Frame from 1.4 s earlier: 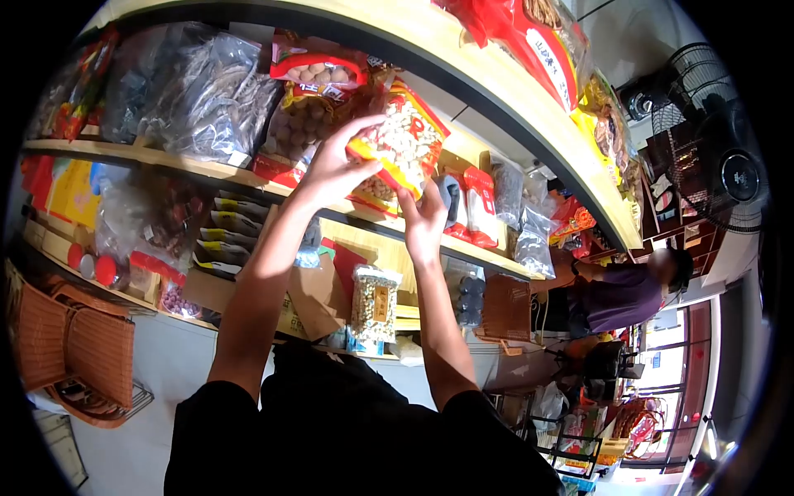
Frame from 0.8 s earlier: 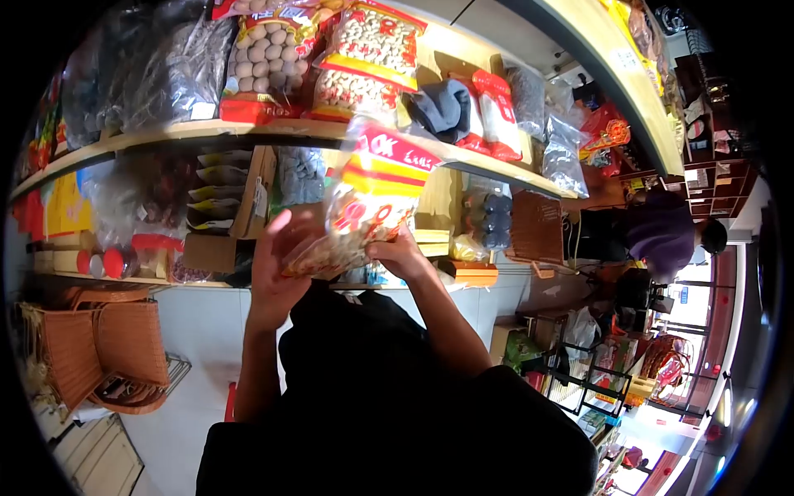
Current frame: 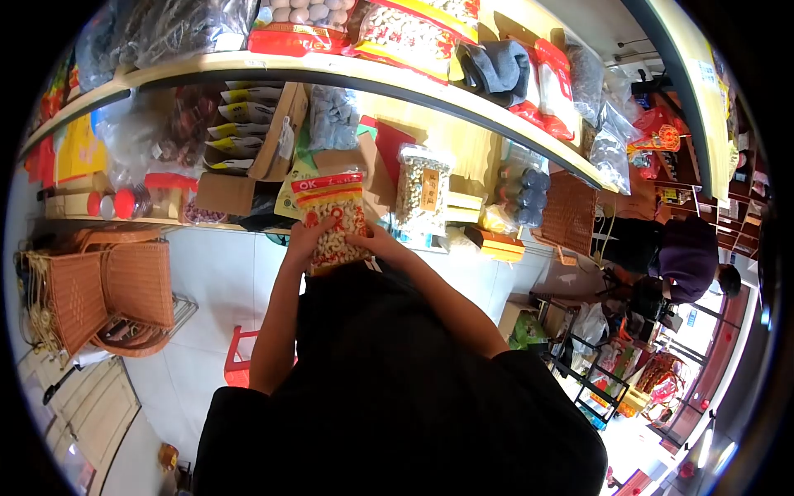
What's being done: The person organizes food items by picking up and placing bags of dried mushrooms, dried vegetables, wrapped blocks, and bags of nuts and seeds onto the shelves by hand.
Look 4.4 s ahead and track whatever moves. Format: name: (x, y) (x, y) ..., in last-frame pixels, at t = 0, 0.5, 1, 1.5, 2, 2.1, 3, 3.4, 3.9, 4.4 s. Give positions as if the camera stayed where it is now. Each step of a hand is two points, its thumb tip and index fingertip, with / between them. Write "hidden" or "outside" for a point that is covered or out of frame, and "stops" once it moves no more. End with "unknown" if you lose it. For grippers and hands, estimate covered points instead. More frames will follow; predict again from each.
red and yellow bag of cashews: (333, 221) (356, 205) (359, 192) stops
red and yellow bag of cashews: (444, 10) (444, 10) (444, 10) (444, 10) (444, 10) (444, 10) (444, 10) (444, 10) outside outside
left hand: (333, 218)/(333, 211) (350, 216)/(344, 203) (354, 204)/(345, 189) (360, 203)/(352, 191) (351, 207)/(347, 202) (347, 214)/(345, 211) (433, 194)/(444, 174) (396, 30)/outside (404, 13)/outside (388, 16)/outside
right hand: (346, 240)/(346, 225) (358, 230)/(359, 228) (366, 222)/(370, 213) (357, 242)/(355, 228) (380, 256)/(374, 249) (382, 258)/(376, 251) (443, 324)/(441, 317) (438, 323)/(438, 317) (453, 157)/(465, 141) (449, 41)/(470, 31)

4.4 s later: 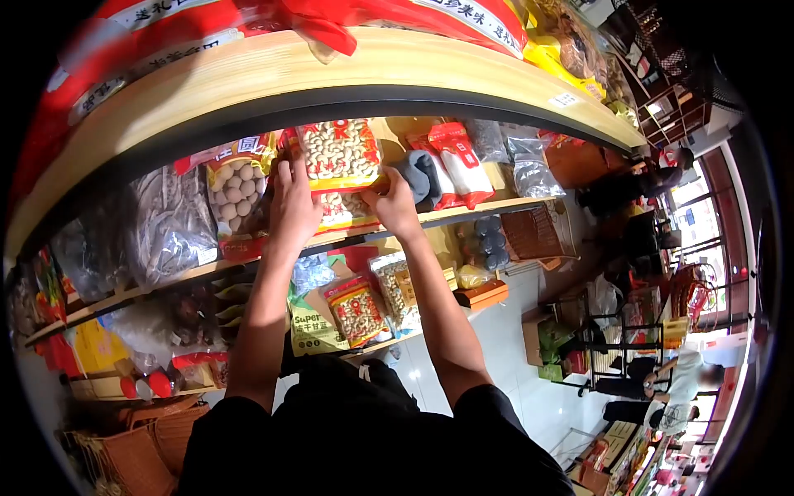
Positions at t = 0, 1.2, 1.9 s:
red and yellow bag of cashews: (339, 153) (360, 317) (359, 332)
left hand: (313, 196)/(301, 152) (321, 295)/(333, 276) (334, 340)/(332, 299)
right hand: (364, 189)/(375, 166) (412, 353)/(417, 339) (405, 370)/(408, 356)

